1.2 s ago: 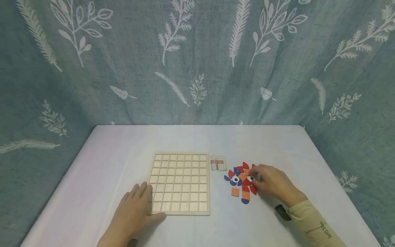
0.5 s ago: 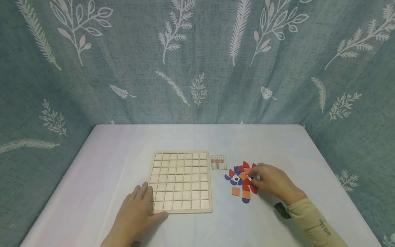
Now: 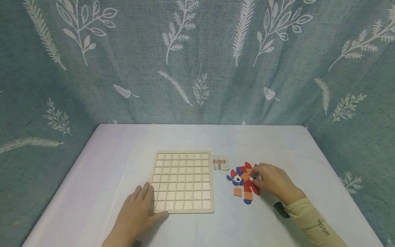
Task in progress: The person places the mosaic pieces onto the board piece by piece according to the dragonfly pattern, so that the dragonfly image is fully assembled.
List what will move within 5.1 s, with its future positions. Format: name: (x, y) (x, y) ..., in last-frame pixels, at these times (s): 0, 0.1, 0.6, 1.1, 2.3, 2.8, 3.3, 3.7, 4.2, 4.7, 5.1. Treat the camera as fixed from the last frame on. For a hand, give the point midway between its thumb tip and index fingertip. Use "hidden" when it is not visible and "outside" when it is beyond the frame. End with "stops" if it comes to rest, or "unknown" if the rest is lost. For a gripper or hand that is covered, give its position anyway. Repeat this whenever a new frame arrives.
white eye tile: (252, 178) (253, 178) (234, 170) (199, 163) (177, 162) stops
right hand: (246, 181) (246, 180) (227, 171) (192, 163) (168, 163) (168, 164) (181, 160) (205, 160) (228, 167) (233, 181) (230, 182)

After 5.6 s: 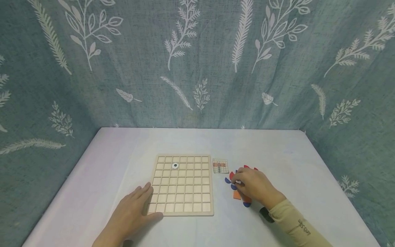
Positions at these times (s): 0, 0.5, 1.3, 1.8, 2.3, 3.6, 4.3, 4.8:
white eye tile: (238, 182) (237, 181) (215, 169) (198, 161) (186, 163) (183, 165) stops
right hand: (228, 185) (228, 186) (207, 168) (191, 160) (178, 163) stops

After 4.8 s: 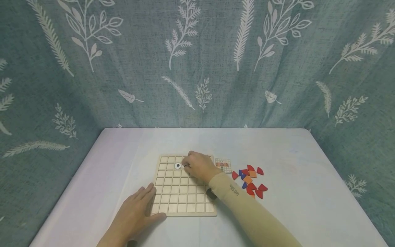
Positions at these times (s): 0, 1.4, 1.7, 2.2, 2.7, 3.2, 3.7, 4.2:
red quarter-circle tile: (245, 172) (246, 172) (246, 172) (246, 171) (225, 168) (203, 171) (184, 175) (176, 179)
right hand: (179, 165) (239, 172) (239, 173) (237, 172) (218, 169) (197, 172) (178, 175) (170, 179)

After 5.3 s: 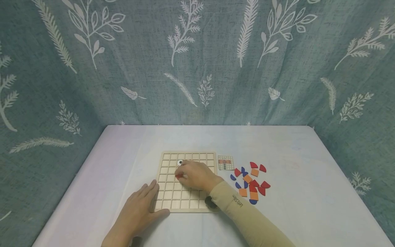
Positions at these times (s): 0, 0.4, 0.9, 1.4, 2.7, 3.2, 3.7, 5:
red quarter-circle tile: (254, 165) (254, 165) (254, 165) (254, 165) (253, 164) (253, 164) (233, 158) (188, 167)
right hand: (173, 177) (182, 170) (226, 160) (246, 161) (247, 165) (245, 164) (227, 159) (183, 167)

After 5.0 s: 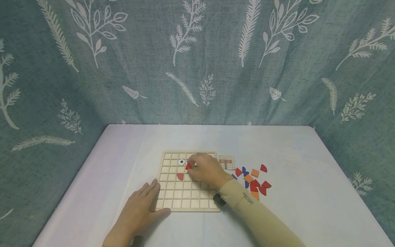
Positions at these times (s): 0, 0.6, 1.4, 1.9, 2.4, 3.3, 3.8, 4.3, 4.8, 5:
red quarter-circle tile: (238, 172) (238, 172) (238, 172) (238, 172) (238, 172) (238, 173) (232, 170) (211, 168) (191, 166) (186, 166)
right hand: (184, 166) (182, 168) (184, 168) (209, 165) (232, 171) (233, 173) (226, 171) (207, 169) (187, 166) (182, 167)

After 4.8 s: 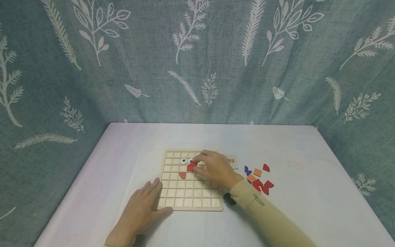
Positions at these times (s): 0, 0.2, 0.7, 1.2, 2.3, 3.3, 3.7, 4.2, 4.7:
red quarter-circle tile: (193, 165) (189, 165) (184, 168) stops
right hand: (189, 165) (184, 165) (178, 167) (177, 168) (185, 166) (251, 174) (253, 183) stops

